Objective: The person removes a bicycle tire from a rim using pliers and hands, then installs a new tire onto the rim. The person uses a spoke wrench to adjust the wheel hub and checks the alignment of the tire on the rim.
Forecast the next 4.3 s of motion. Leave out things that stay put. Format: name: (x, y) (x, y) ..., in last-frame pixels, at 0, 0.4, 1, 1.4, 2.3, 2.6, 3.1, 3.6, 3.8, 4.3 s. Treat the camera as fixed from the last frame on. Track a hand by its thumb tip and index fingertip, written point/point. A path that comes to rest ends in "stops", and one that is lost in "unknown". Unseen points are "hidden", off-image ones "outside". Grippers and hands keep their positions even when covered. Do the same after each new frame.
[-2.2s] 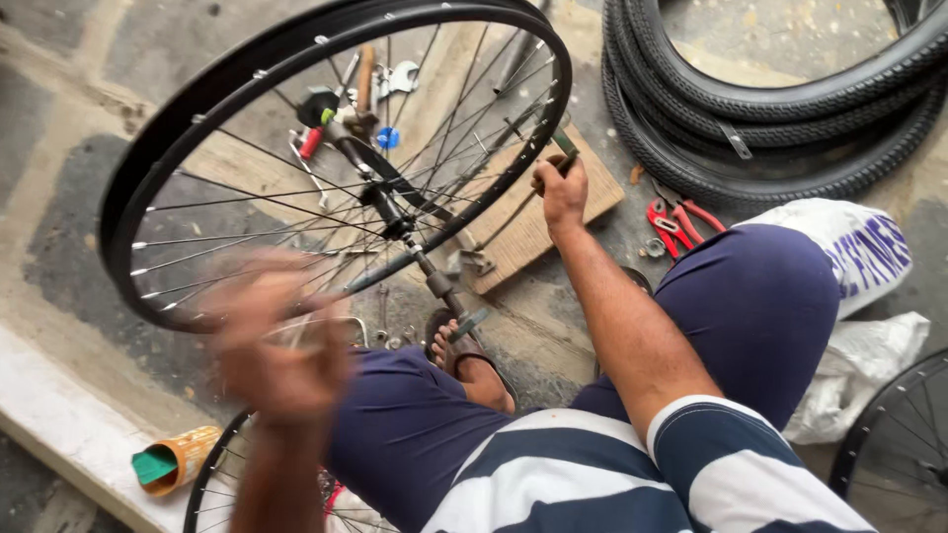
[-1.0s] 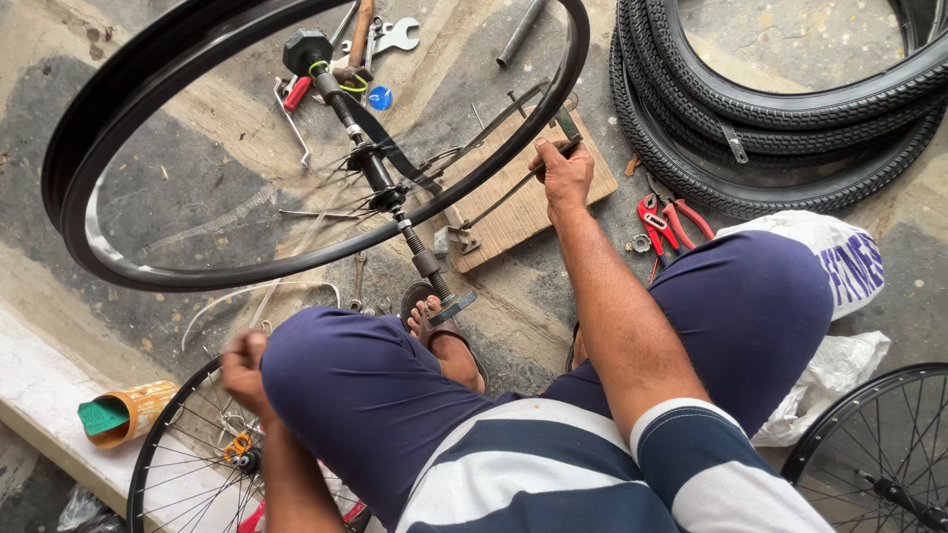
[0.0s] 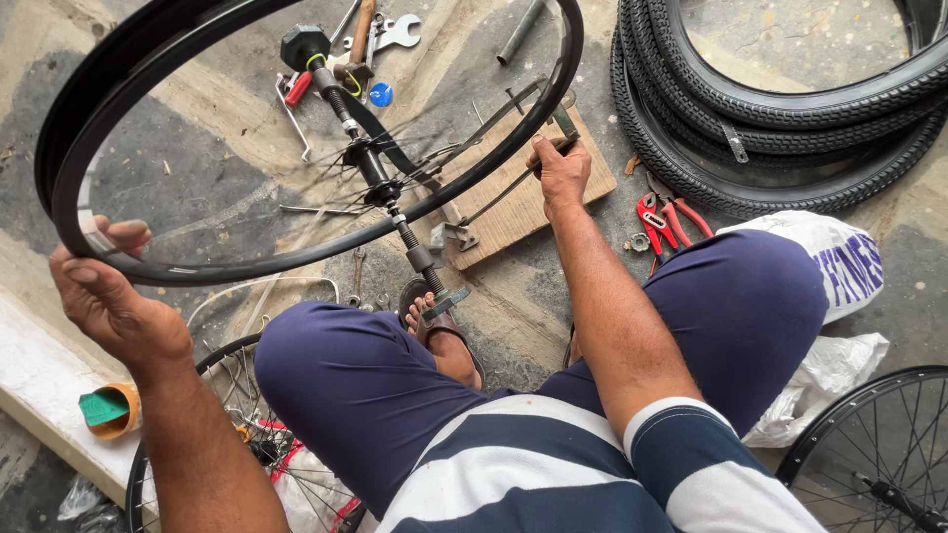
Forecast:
black spoked bicycle wheel: (360, 152) (357, 151) (361, 151) (356, 150) (358, 150) (358, 150) (358, 151) (354, 149) (337, 135) (350, 204)
left hand: (79, 279)/(116, 240) (70, 277)/(109, 239) (75, 266)/(91, 220) (262, 285)/(236, 259) (206, 276)/(148, 240) (198, 275)/(141, 242) (150, 262)/(95, 240) (108, 263)/(87, 238) (144, 275)/(135, 258) (83, 260)/(2, 256)
right hand: (536, 137)/(546, 142) (535, 138)/(545, 143) (535, 139)/(545, 146) (535, 138)/(544, 144) (534, 137)/(544, 144) (535, 138)/(544, 145) (533, 140)/(543, 145) (535, 137)/(565, 137) (554, 99)/(600, 95) (436, 25)/outside

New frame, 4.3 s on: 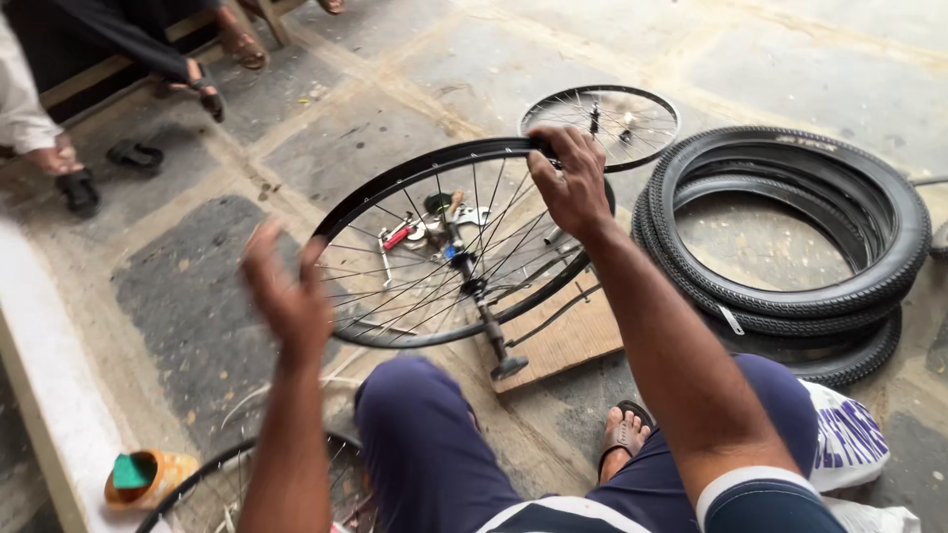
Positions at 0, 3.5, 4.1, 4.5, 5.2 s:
black spoked bicycle wheel: (462, 252) (462, 202) (453, 209) (448, 214) (459, 223)
left hand: (313, 243)/(280, 230) (325, 196)/(310, 175) unknown

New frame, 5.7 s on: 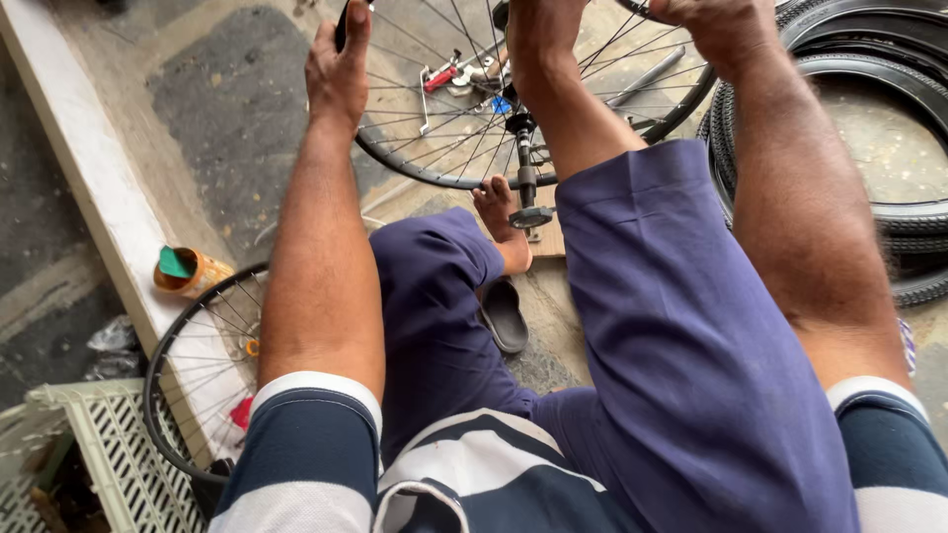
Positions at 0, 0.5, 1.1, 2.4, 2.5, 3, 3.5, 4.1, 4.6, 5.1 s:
black spoked bicycle wheel: (514, 86) (511, 82) (501, 85) (511, 78) (507, 86) (506, 132) (510, 95) (508, 154) (511, 78) (519, 80)
left hand: (358, 20)/(357, 49) (346, 18)/(348, 48) (344, 11)/(347, 53) (362, 14)/(368, 9) (339, 63)/(337, 50) (394, 317)/(387, 322) (328, 123)/(318, 115) (399, 281)/(390, 284) (347, 145)/(307, 113) (342, 101)/(271, 66)
right hand: (644, 12)/(679, 17) (652, 13)/(670, 9) (648, 10)/(682, 10) (764, 132)/(785, 93) (712, 156)/(732, 122) (632, 168)/(653, 162) (629, 170)/(647, 169) (630, 171)/(640, 179) (636, 167)/(645, 173) (640, 174)/(648, 181)

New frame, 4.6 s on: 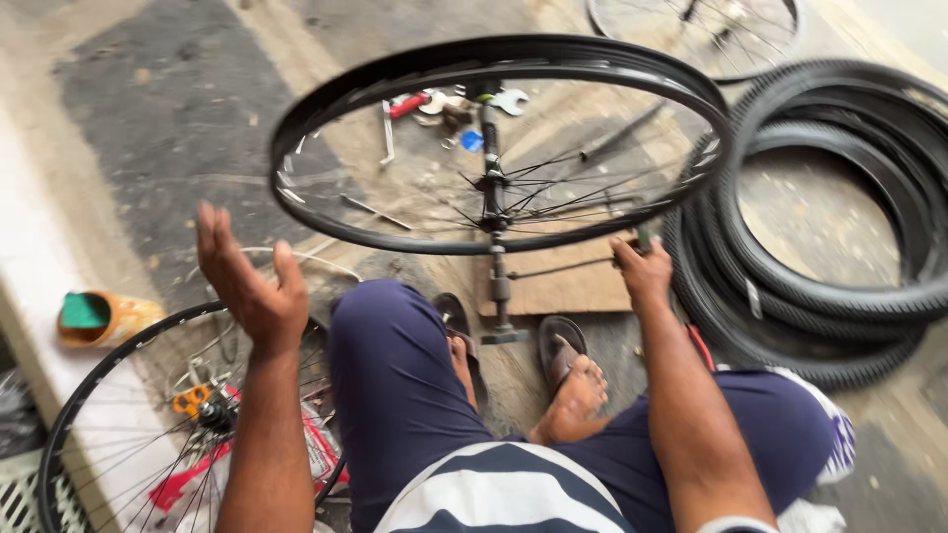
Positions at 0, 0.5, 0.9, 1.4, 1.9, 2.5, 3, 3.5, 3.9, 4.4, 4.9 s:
black spoked bicycle wheel: (492, 166) (496, 182) (497, 185) (496, 186) (491, 187) (484, 186) (474, 189) (480, 184) (482, 183) (490, 180) (492, 181)
left hand: (279, 241)/(220, 213) (272, 207)/(159, 188) (256, 209)/(140, 207) (239, 222)/(137, 227) (251, 223)/(149, 219) (295, 216)/(290, 201) (330, 337)/(323, 327) (278, 230)/(279, 210) (258, 204)/(286, 177) (258, 191)/(286, 171) (271, 182)/(297, 162)

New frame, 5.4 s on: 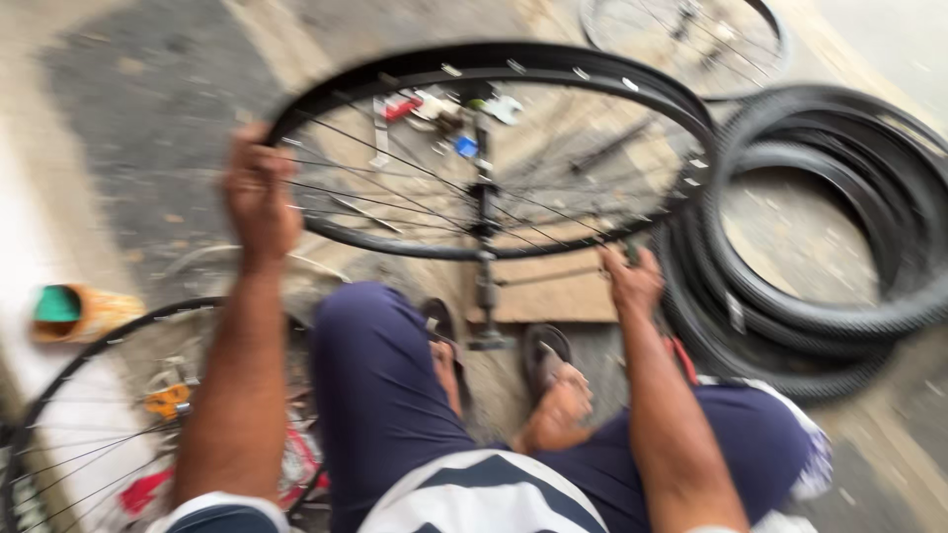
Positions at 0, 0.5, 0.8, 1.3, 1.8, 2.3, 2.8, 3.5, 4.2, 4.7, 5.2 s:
black spoked bicycle wheel: (483, 175) (453, 169) (461, 176) (479, 163) (492, 143) (497, 156) (507, 114) (518, 121) (501, 145) stops
left hand: (272, 153)/(277, 134) (99, 208)/(125, 156) outside/(16, 32) outside (320, 59)/(292, 6) (341, 95)/(337, 68) (327, 93)/(292, 57) (328, 85)/(319, 75) (333, 74)/(331, 79) (352, 81)/(338, 86) (352, 80)/(339, 78)
right hand: (604, 252)/(622, 255) (645, 215)/(689, 209) (683, 132)/(693, 105) (574, 53)/(603, 11) (579, 28)/outside (572, 61)/(603, 29) (736, 88)/(771, 30) (700, 146)/(746, 30) (671, 149)/(693, 136) (708, 135)/(707, 122) (697, 129)/(707, 119)

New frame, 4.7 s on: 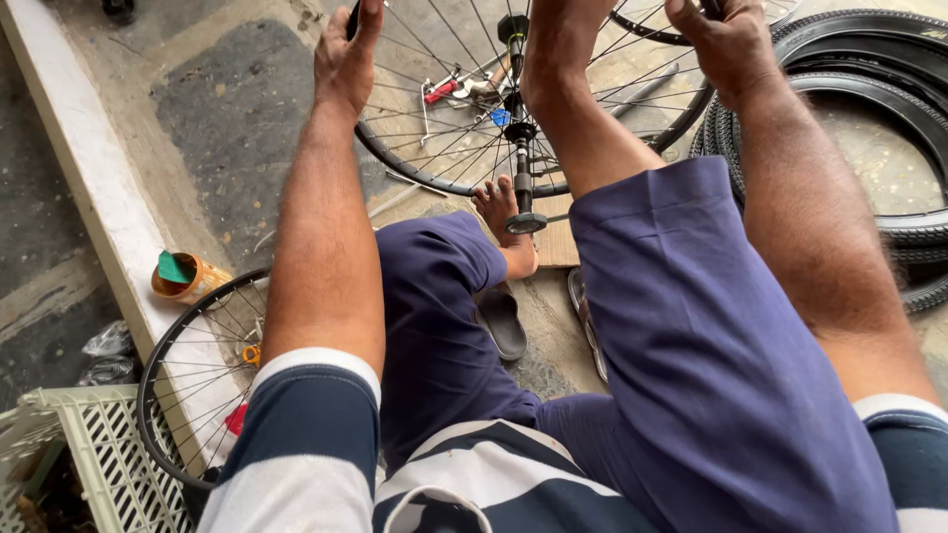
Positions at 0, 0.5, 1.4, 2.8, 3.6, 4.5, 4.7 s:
black spoked bicycle wheel: (517, 96) (515, 96) hidden (479, 90) (545, 61) (529, 77) (541, 67)
truing stand with wooden base: (551, 237) (551, 237) (551, 237) (551, 237) (555, 202) (504, 222) (498, 186)
right hand: (670, 3)/(675, 6) (663, 7)/(681, 11) (797, 134)/(833, 113) (564, 38)/(587, 25) (600, 78)/(611, 78) (585, 91)/(622, 102) (595, 88)/(631, 106)

